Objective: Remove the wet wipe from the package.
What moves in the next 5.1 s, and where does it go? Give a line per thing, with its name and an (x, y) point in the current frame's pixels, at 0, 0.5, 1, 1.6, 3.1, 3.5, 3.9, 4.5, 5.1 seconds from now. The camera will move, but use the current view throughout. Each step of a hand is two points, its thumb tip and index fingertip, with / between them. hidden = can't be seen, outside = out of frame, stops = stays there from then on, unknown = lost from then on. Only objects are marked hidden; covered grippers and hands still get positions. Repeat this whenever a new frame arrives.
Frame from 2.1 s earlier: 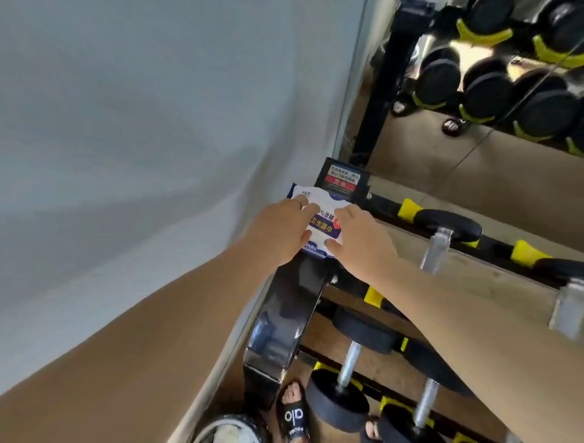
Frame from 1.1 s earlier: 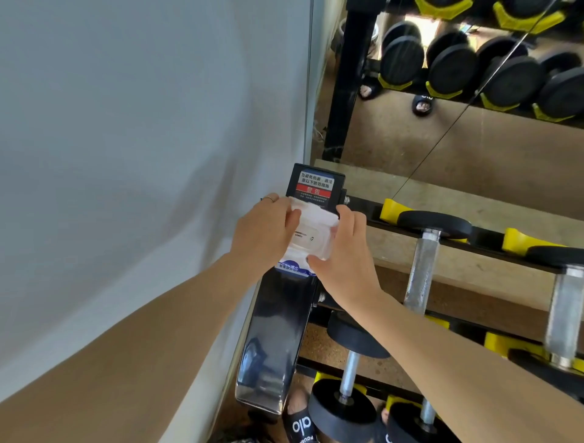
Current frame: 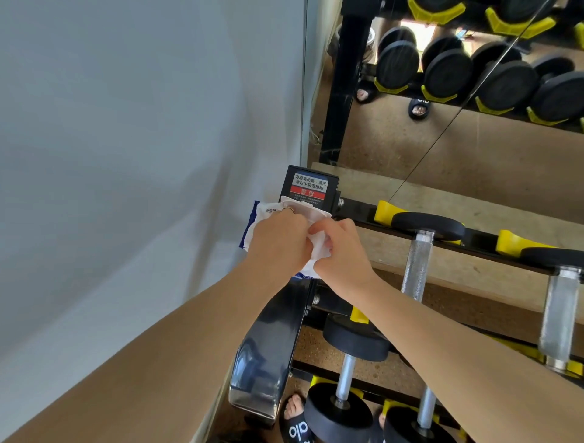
white wet wipe: hidden hidden hidden (290, 225) (238, 291) (271, 285) (315, 277) (439, 297) (507, 318)
left hand: (306, 227)/(297, 211) (280, 239)/(289, 221) (299, 233)/(299, 214) (284, 224)/(286, 228) (252, 234)/(255, 232) (281, 253)/(293, 235) (333, 240)/(326, 229) (427, 253)/(407, 251) (488, 298)/(468, 271)
right hand: (317, 260)/(307, 233) (311, 253)/(304, 231) (313, 248)/(304, 228) (299, 255)/(303, 230) (300, 276)/(285, 236) (300, 283)/(284, 238) (332, 252)/(316, 246) (454, 277)/(443, 274) (530, 291)/(486, 278)

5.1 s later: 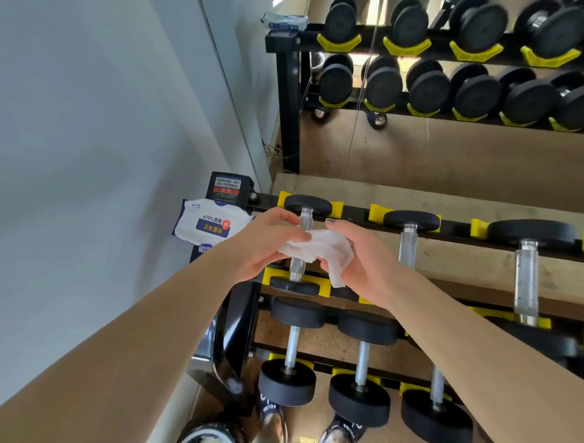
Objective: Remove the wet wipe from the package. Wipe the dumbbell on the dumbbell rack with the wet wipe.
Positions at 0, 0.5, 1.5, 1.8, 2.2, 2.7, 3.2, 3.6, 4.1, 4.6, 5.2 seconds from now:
white wet wipe: (324, 252) (297, 245) (283, 222) (285, 222) (286, 225) (286, 211) (284, 213) (281, 238) (298, 228) (303, 222) (308, 219)
left hand: (307, 239)/(304, 226) (287, 231)/(294, 226) (265, 194)/(275, 197) (259, 194)/(270, 195) (262, 204)/(280, 189) (262, 214)/(285, 187) (267, 222)/(292, 191) (286, 214)/(286, 214) (280, 216)/(276, 212) (301, 189)/(312, 193) (310, 188)/(308, 204)
right hand: (320, 228)/(318, 230) (303, 220)/(299, 220) (311, 234)/(306, 221) (319, 239)/(315, 225) (309, 240)/(312, 238) (338, 239)/(340, 239) (285, 211)/(285, 209) (280, 233)/(278, 214) (307, 228)/(323, 218) (309, 221)/(313, 210) (293, 212)/(298, 217)

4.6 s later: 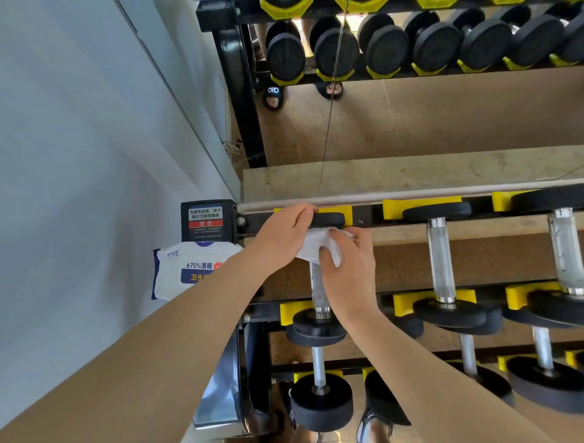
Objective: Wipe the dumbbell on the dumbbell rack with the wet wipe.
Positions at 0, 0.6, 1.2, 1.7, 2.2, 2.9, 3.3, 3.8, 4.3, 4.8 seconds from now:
white wet wipe: (318, 247) (321, 239) (317, 243) (312, 244) (320, 247) (332, 257) (349, 255) (323, 237) (325, 245) (356, 252)
left hand: (306, 206)/(316, 205) (315, 201)/(315, 220) (313, 200)/(317, 217) (312, 200)/(316, 216) (310, 199)/(313, 216) (308, 201)/(310, 218) stops
right hand: (326, 244)/(326, 228) (303, 237)/(306, 238) (313, 243)/(308, 230) (305, 248)/(308, 234) (317, 242)/(316, 235) (338, 254)/(334, 249) (355, 253)/(351, 245) (326, 237)/(318, 242) (322, 249)/(316, 246) (352, 252)/(346, 245)

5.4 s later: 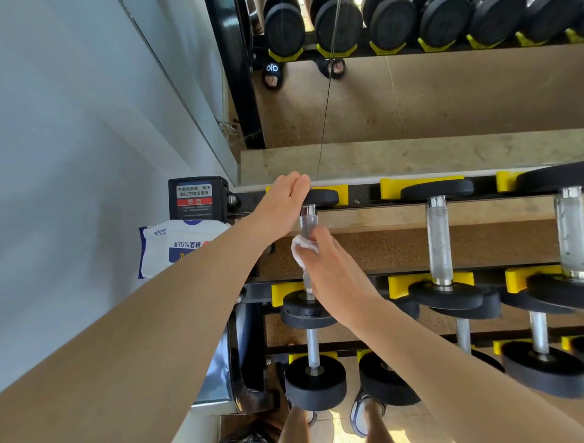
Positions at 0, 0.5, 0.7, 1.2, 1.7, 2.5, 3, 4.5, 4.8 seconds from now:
white wet wipe: (304, 249) (326, 267) (298, 266) (320, 283) (327, 285) (328, 311) (341, 299) (406, 232) (417, 217)
left hand: (301, 177)/(302, 196) (302, 176)/(302, 196) (303, 176)/(304, 196) (303, 175)/(304, 196) (303, 174)/(304, 194) (305, 173)/(304, 195) (303, 173)/(303, 195) (306, 177)/(303, 190) (404, 156)/(399, 167)
right hand: (313, 273)/(299, 249) (330, 266)/(324, 262) (300, 268)/(288, 259) (332, 283)/(307, 289) (330, 287)/(336, 303) (349, 342)/(325, 305) (343, 313)/(332, 294) (409, 237)/(400, 219) (432, 243)/(423, 210)

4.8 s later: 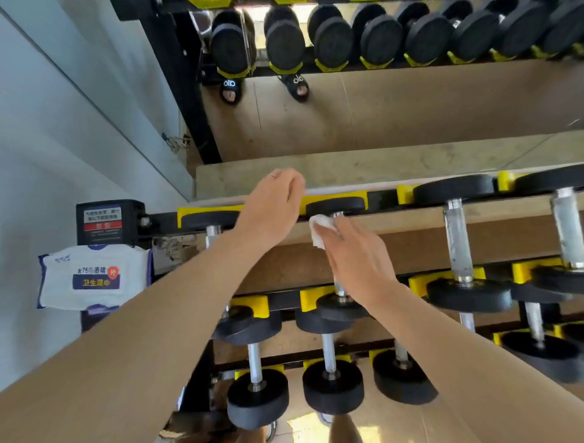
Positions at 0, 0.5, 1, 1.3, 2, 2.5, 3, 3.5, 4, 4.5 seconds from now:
white wet wipe: (321, 230) (351, 224) (352, 223) (349, 222) (330, 242) (351, 233) (356, 237) (349, 278) (349, 295) (361, 290)
left hand: (296, 175)/(299, 184) (333, 176)/(347, 198) (330, 177)/(346, 198) stops
right hand: (336, 254)/(325, 223) (352, 235)/(346, 216) (352, 224)/(350, 227) (354, 222)/(344, 229) (337, 259)/(327, 235) (350, 241)/(351, 241) (358, 235)/(352, 243) (353, 273)/(337, 273) (361, 285)/(348, 296) (362, 286)/(370, 303)

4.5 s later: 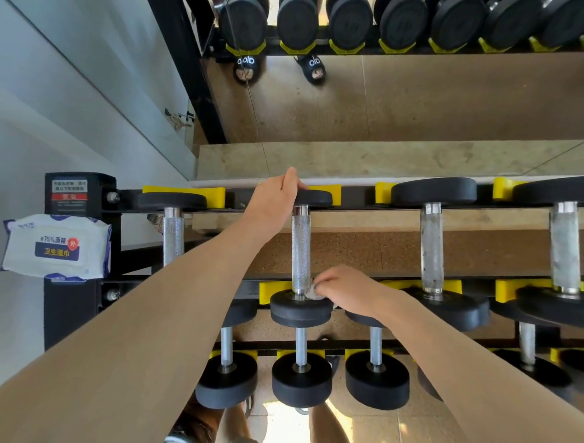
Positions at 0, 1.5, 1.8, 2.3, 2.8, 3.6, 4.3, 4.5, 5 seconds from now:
white wet wipe: (314, 292) (322, 223) (312, 262) (279, 295) (309, 289) (420, 222) (444, 222) (425, 226) (453, 231)
left hand: (291, 169)/(309, 194) (290, 169)/(311, 193) (289, 169)/(311, 193) (290, 169)/(309, 192) (291, 171)/(302, 191) (435, 164)/(432, 183) stops
right hand: (316, 288)/(321, 307) (330, 238)/(320, 218) (319, 260)/(315, 265) (289, 285)/(287, 290) (312, 288)/(321, 303) (442, 235)/(429, 215) (445, 217)/(437, 219) (424, 234)/(420, 224) (466, 225)/(448, 222)

